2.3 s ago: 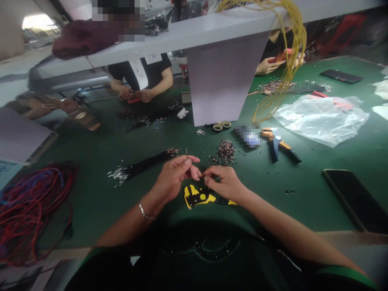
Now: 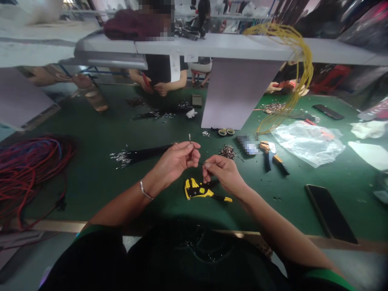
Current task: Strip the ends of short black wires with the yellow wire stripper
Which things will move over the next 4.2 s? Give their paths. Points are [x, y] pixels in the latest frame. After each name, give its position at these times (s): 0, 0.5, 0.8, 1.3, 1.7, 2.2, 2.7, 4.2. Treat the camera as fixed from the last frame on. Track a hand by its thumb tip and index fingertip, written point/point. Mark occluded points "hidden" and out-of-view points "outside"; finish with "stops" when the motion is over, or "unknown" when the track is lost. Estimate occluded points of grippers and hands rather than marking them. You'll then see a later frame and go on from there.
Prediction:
yellow and black wire stripper: [202, 191] [202, 191] [202, 191] [202, 191] [217, 165] [226, 158] [218, 163] [215, 167]
short black wire: [193, 150] [193, 161] [179, 150] [178, 151] [178, 146] [191, 148] [196, 152] [203, 155]
left hand: [196, 147]/[200, 148] [199, 160]/[196, 164] [186, 151]/[181, 158] [182, 152]/[179, 158] [182, 148]/[181, 155] [195, 147]/[195, 155] [199, 152]/[198, 159] [214, 157]/[208, 160]
right hand: [204, 163]/[207, 169] [208, 164]/[211, 169] [211, 171]/[212, 175] [208, 195]/[204, 185] [220, 175]/[214, 171] [225, 177]/[217, 157] [217, 178]/[211, 162] [217, 177]/[218, 158]

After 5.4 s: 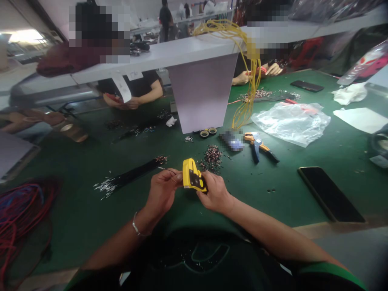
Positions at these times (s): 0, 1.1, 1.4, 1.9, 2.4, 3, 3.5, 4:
yellow and black wire stripper: [196, 179] [197, 177] [202, 168] [205, 167] [212, 162] [213, 164] [198, 183] [190, 188]
short black wire: [176, 173] [177, 174] [183, 168] [178, 169] [185, 173] [182, 171] [157, 176] [143, 187]
left hand: [185, 174]/[181, 179] [187, 175]/[183, 177] [187, 168]/[186, 172] [182, 166]/[183, 170] [191, 173]/[190, 176] [187, 171]/[186, 171] [163, 174]/[162, 176] [146, 181]/[146, 186]
right hand: [200, 188]/[196, 177] [199, 185]/[201, 185] [199, 178]/[203, 180] [198, 181]/[198, 172] [205, 180]/[199, 171] [207, 184]/[200, 173] [195, 202]/[189, 188] [190, 208]/[183, 193]

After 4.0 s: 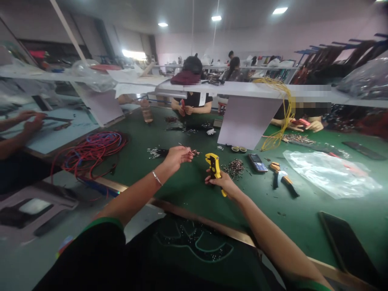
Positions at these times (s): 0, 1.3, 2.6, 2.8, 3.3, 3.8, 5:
yellow and black wire stripper: [215, 169] [220, 163] [219, 163] [219, 163] [219, 163] [219, 166] [215, 169]
short black wire: [189, 151] [203, 142] [203, 142] [201, 143] [202, 144] [203, 144] [206, 148]
left hand: [192, 148]/[191, 152] [206, 139]/[206, 144] [206, 141]/[206, 145] [206, 141]/[206, 146] [206, 141]/[206, 146] [207, 142]/[206, 146] [209, 147]/[209, 150]
right hand: [210, 181]/[207, 171] [213, 173]/[208, 164] [211, 172]/[208, 167] [211, 172]/[209, 169] [211, 172]/[211, 173] [210, 173]/[212, 175] [209, 176]/[212, 175]

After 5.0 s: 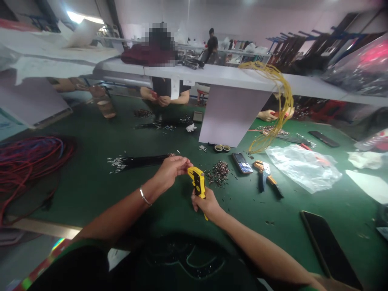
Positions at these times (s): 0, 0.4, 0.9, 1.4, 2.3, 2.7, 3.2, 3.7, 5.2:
yellow and black wire stripper: [199, 186] [200, 185] [198, 188] [192, 205] [186, 200] [186, 197] [193, 195] [200, 192] [198, 193]
short black wire: [185, 160] [188, 159] [187, 162] [184, 176] [180, 173] stops
left hand: [188, 159]/[189, 162] [189, 160]/[191, 159] [187, 161]/[189, 160] [185, 176]/[186, 180] [181, 174]/[181, 178] [182, 173]/[182, 177] stops
right hand: [191, 197]/[195, 194] [192, 197]/[196, 193] [191, 200]/[194, 198] [192, 217]/[195, 216] [196, 216]/[194, 211] [196, 214]/[193, 209] [197, 213]/[194, 209] [199, 212]/[197, 207] [198, 212]/[196, 206]

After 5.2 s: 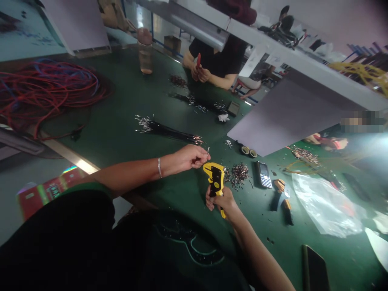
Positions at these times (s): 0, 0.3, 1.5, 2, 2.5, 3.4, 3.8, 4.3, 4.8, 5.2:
yellow and black wire stripper: [216, 184] [216, 182] [219, 183] [220, 182] [231, 181] [210, 178] [205, 159] [219, 166] [199, 187] [203, 192]
short black wire: [207, 156] [207, 155] [207, 156] [207, 156] [201, 146] [193, 134] [194, 134] [204, 139] [216, 143] [228, 152]
left hand: [207, 159]/[208, 159] [207, 159]/[208, 159] [206, 161]/[208, 160] [205, 162]/[207, 160] [202, 148]/[202, 147] [195, 135]/[196, 134] [194, 134]/[196, 133] [206, 140]/[207, 142] [217, 145]/[218, 148] [230, 154]/[230, 158]
right hand: [210, 200]/[210, 194] [210, 200]/[210, 194] [213, 204]/[211, 196] [214, 205]/[210, 196] [228, 201]/[225, 190] [213, 196]/[204, 189] [205, 173]/[199, 166] [214, 180]/[209, 172] [202, 196]/[205, 189] [211, 187]/[210, 183]

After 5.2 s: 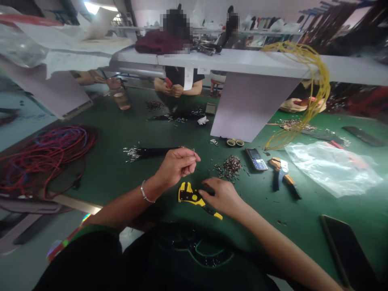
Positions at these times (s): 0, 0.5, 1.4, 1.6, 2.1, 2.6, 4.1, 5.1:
short black wire: [195, 157] [204, 166] hidden hidden hidden hidden hidden hidden
left hand: [197, 158]/[199, 161] [205, 163]/[207, 165] [230, 217]/[231, 227] [256, 235]/[254, 245] [266, 237]/[259, 242] [263, 223]/[259, 235] [272, 234]/[260, 248] [189, 185]/[189, 190]
right hand: [201, 192]/[201, 188] [206, 180]/[203, 181] [215, 183]/[212, 184] [226, 190]/[224, 192] [233, 188]/[231, 194] [228, 187]/[227, 191] [245, 208]/[241, 211] [205, 183]/[204, 186]

